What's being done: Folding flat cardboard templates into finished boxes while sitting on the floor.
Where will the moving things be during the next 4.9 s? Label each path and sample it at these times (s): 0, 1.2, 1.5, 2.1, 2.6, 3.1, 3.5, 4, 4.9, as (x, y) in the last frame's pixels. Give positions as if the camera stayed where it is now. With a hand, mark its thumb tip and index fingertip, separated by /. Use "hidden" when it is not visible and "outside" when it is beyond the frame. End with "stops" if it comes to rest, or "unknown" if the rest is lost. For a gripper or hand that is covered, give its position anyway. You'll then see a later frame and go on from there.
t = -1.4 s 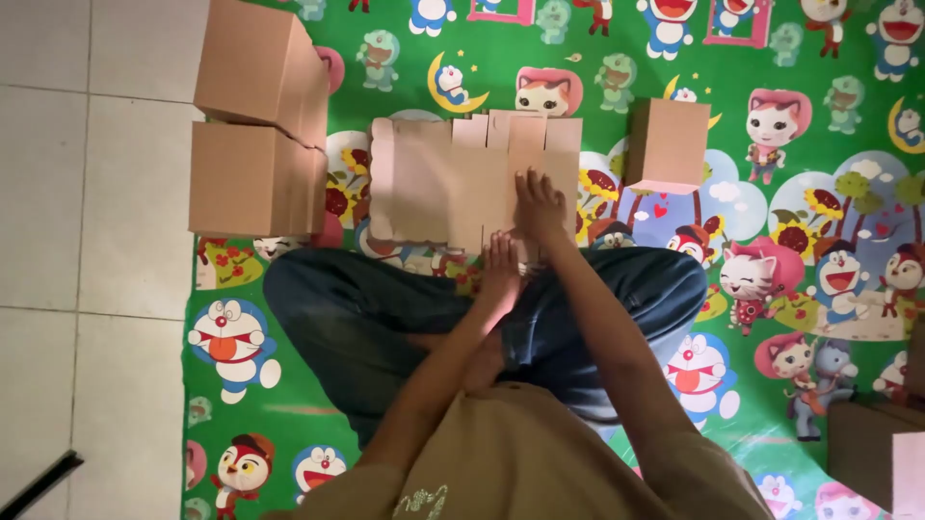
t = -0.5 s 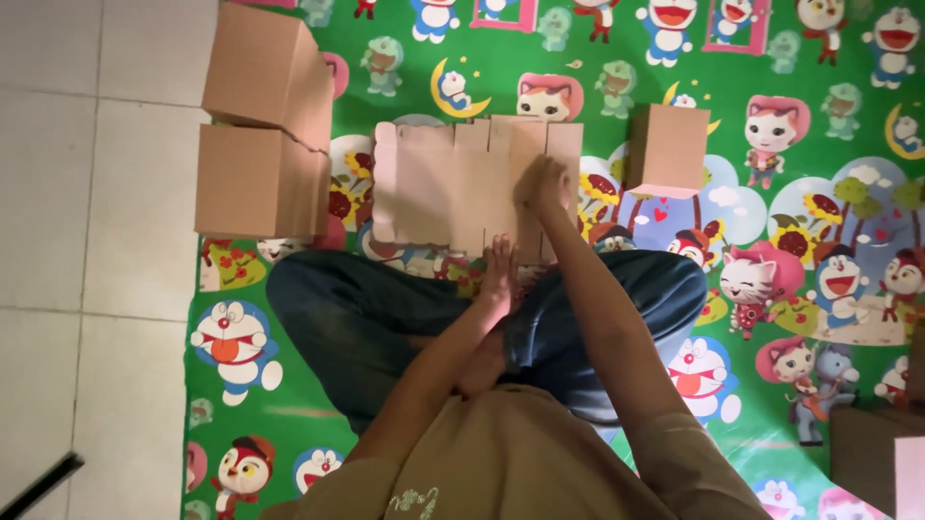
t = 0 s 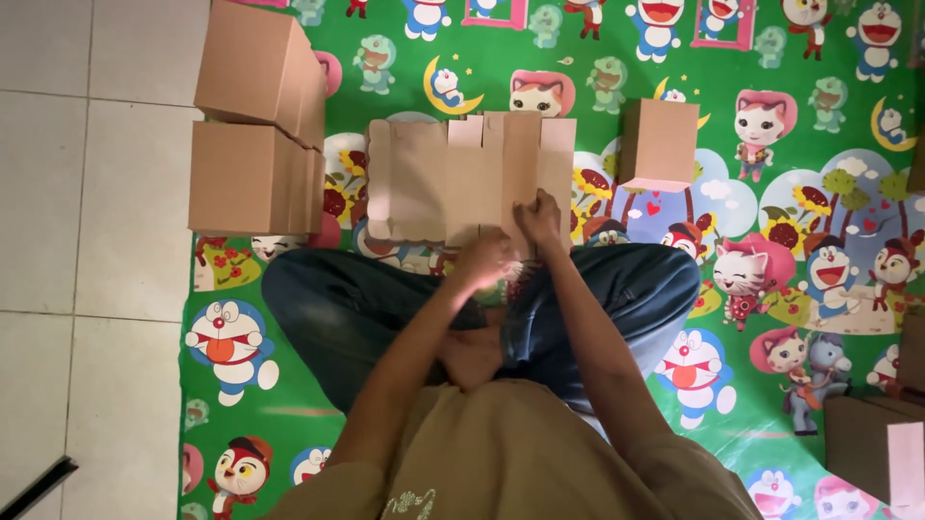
brown cardboard box template: (460, 182) (462, 181) (464, 181) (438, 198) (435, 199) (435, 200) (434, 198) (437, 200) (425, 226)
left hand: (516, 263)/(509, 236) (470, 208)/(460, 199) (484, 201)/(473, 203) (455, 221)/(432, 188) (463, 257)/(452, 196) (456, 254)/(457, 194) (473, 254)/(456, 191) (441, 193)/(453, 193) (415, 206)/(372, 237)
right hand: (515, 205)/(529, 202) (460, 190)/(472, 167) (486, 200)/(475, 170) (473, 223)/(491, 186) (474, 241)/(470, 208) (467, 190)/(477, 155) (470, 215)/(505, 186) (458, 241)/(463, 197) (441, 240)/(448, 203)

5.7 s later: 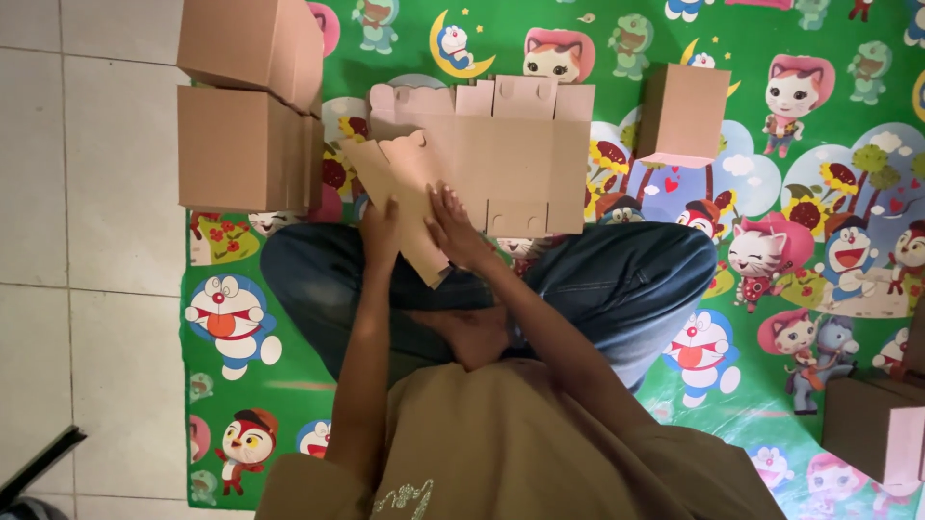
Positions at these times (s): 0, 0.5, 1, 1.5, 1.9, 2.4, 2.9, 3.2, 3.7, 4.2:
brown cardboard box template: (408, 202) (407, 197) (411, 196) (484, 169) (502, 184) (510, 183) (502, 176) (488, 180) (473, 168) (470, 172)
left hand: (393, 197)/(394, 199) (398, 211)/(379, 189) (404, 209)/(384, 192) (501, 200)/(498, 188) (465, 218)/(444, 188) (471, 229)/(468, 174) (479, 234)/(464, 166) (471, 238)/(448, 187) (426, 204)/(410, 160) (484, 247)/(497, 216)
right hand: (423, 217)/(430, 185) (436, 206)/(430, 167) (432, 200)/(432, 156) (495, 190)/(513, 154) (545, 197)/(550, 179) (542, 197)/(549, 180) (512, 218)/(551, 175) (533, 219)/(543, 184) (511, 215)/(549, 171) (544, 213)/(560, 183)

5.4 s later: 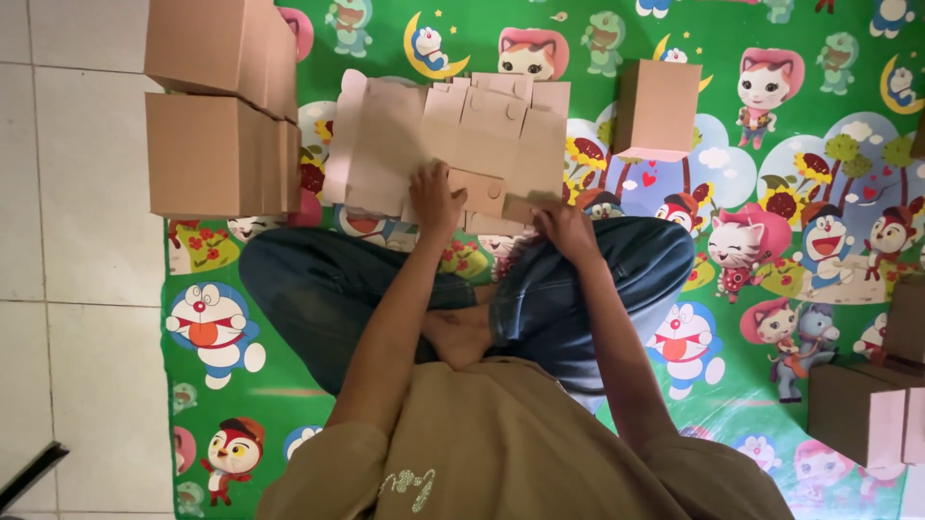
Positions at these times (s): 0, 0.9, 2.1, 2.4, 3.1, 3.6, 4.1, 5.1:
left hand: (468, 191)/(449, 173) (487, 200)/(492, 174) (482, 258)/(507, 199) (485, 249)/(505, 202) (494, 260)/(503, 199) (455, 223)/(468, 183) (441, 202)/(439, 194) (432, 209)/(426, 160)
right hand: (537, 215)/(539, 214) (511, 204)/(525, 198) (516, 199)/(521, 199) (518, 198)/(523, 197) (521, 199)/(519, 198) (520, 209)/(526, 186) (461, 214)/(467, 192) (461, 205)/(471, 188)

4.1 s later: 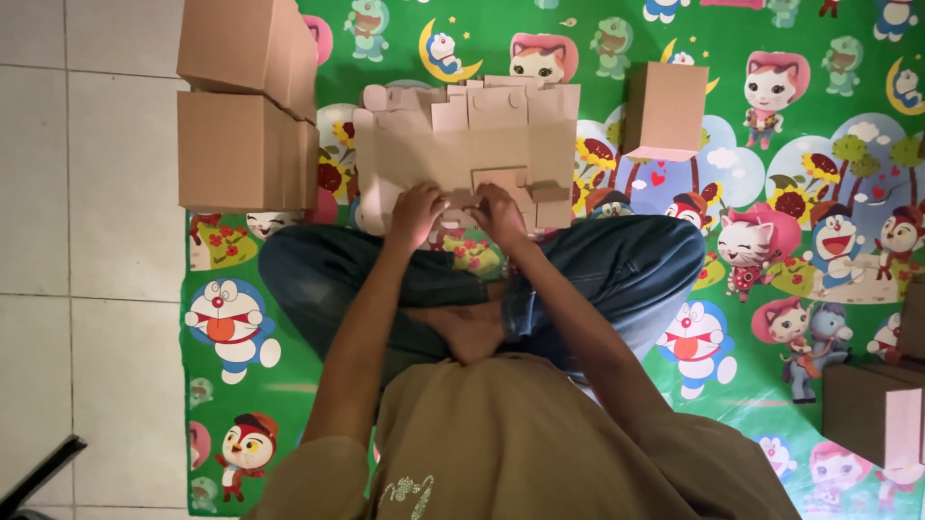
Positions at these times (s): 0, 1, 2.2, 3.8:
brown cardboard box template: (464, 163) (459, 161) (477, 167) (481, 152)
left hand: (448, 203)/(446, 196) (439, 210)/(433, 162) (440, 225)/(438, 200) (438, 231)/(423, 196)
right hand: (467, 215)/(474, 193) (467, 206)/(478, 190) (453, 246)/(441, 222) (537, 211)/(548, 173)

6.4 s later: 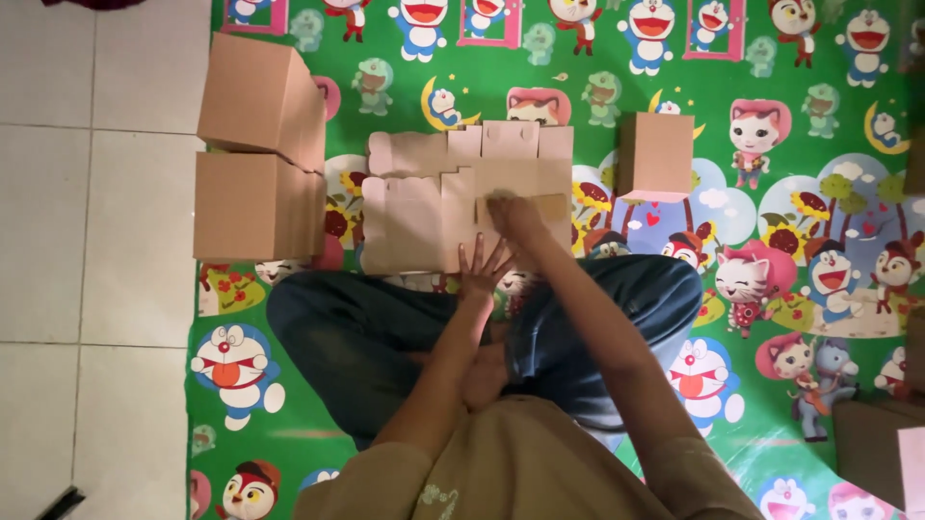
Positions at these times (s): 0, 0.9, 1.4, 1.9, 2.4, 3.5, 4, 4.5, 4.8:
left hand: (462, 267)/(459, 237) (468, 292)/(506, 264) (449, 214)/(460, 183) (461, 207)/(460, 205) (454, 250)/(459, 203) (421, 235)/(404, 193) (427, 229)/(409, 176) (420, 242)/(412, 194) (431, 247)/(435, 214)
right hand: (493, 211)/(491, 207) (480, 232)/(479, 206) (486, 257)/(480, 210) (483, 227)/(476, 205) (472, 221)/(459, 199) (494, 226)/(477, 188) (484, 227)/(466, 200) (486, 226)/(469, 192) (478, 228)/(453, 207)

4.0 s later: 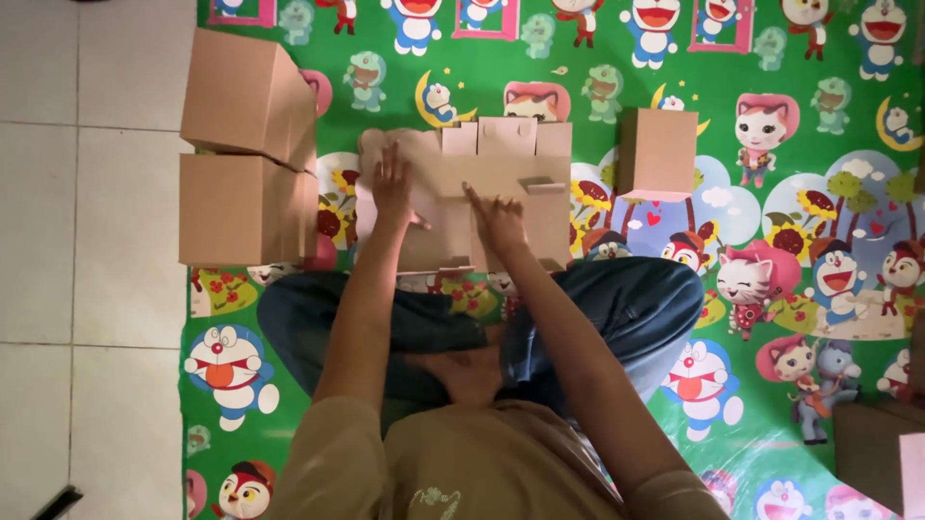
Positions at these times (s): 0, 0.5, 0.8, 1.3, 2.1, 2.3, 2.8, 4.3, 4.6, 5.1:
brown cardboard box template: (464, 228) (461, 223) (462, 221) (462, 228) (459, 226) (460, 227) (460, 228) (460, 202) (460, 200) (450, 199)
left hand: (426, 215)/(408, 161) (419, 228)/(411, 180) (430, 233)/(434, 200) (432, 240)/(431, 199) (392, 220)/(381, 160) (377, 214)/(370, 191) (374, 233)/(371, 207) (498, 247)/(502, 247) (490, 257)/(497, 252) (524, 244)/(517, 232)
right hand: (483, 213)/(465, 186) (485, 212)/(469, 178) (477, 215)/(453, 193) (470, 205)/(448, 197) (474, 213)/(445, 193) (476, 211)/(444, 190) (474, 213)/(443, 192) (565, 243)/(570, 236) (546, 241)/(550, 236) (536, 249)/(526, 240)

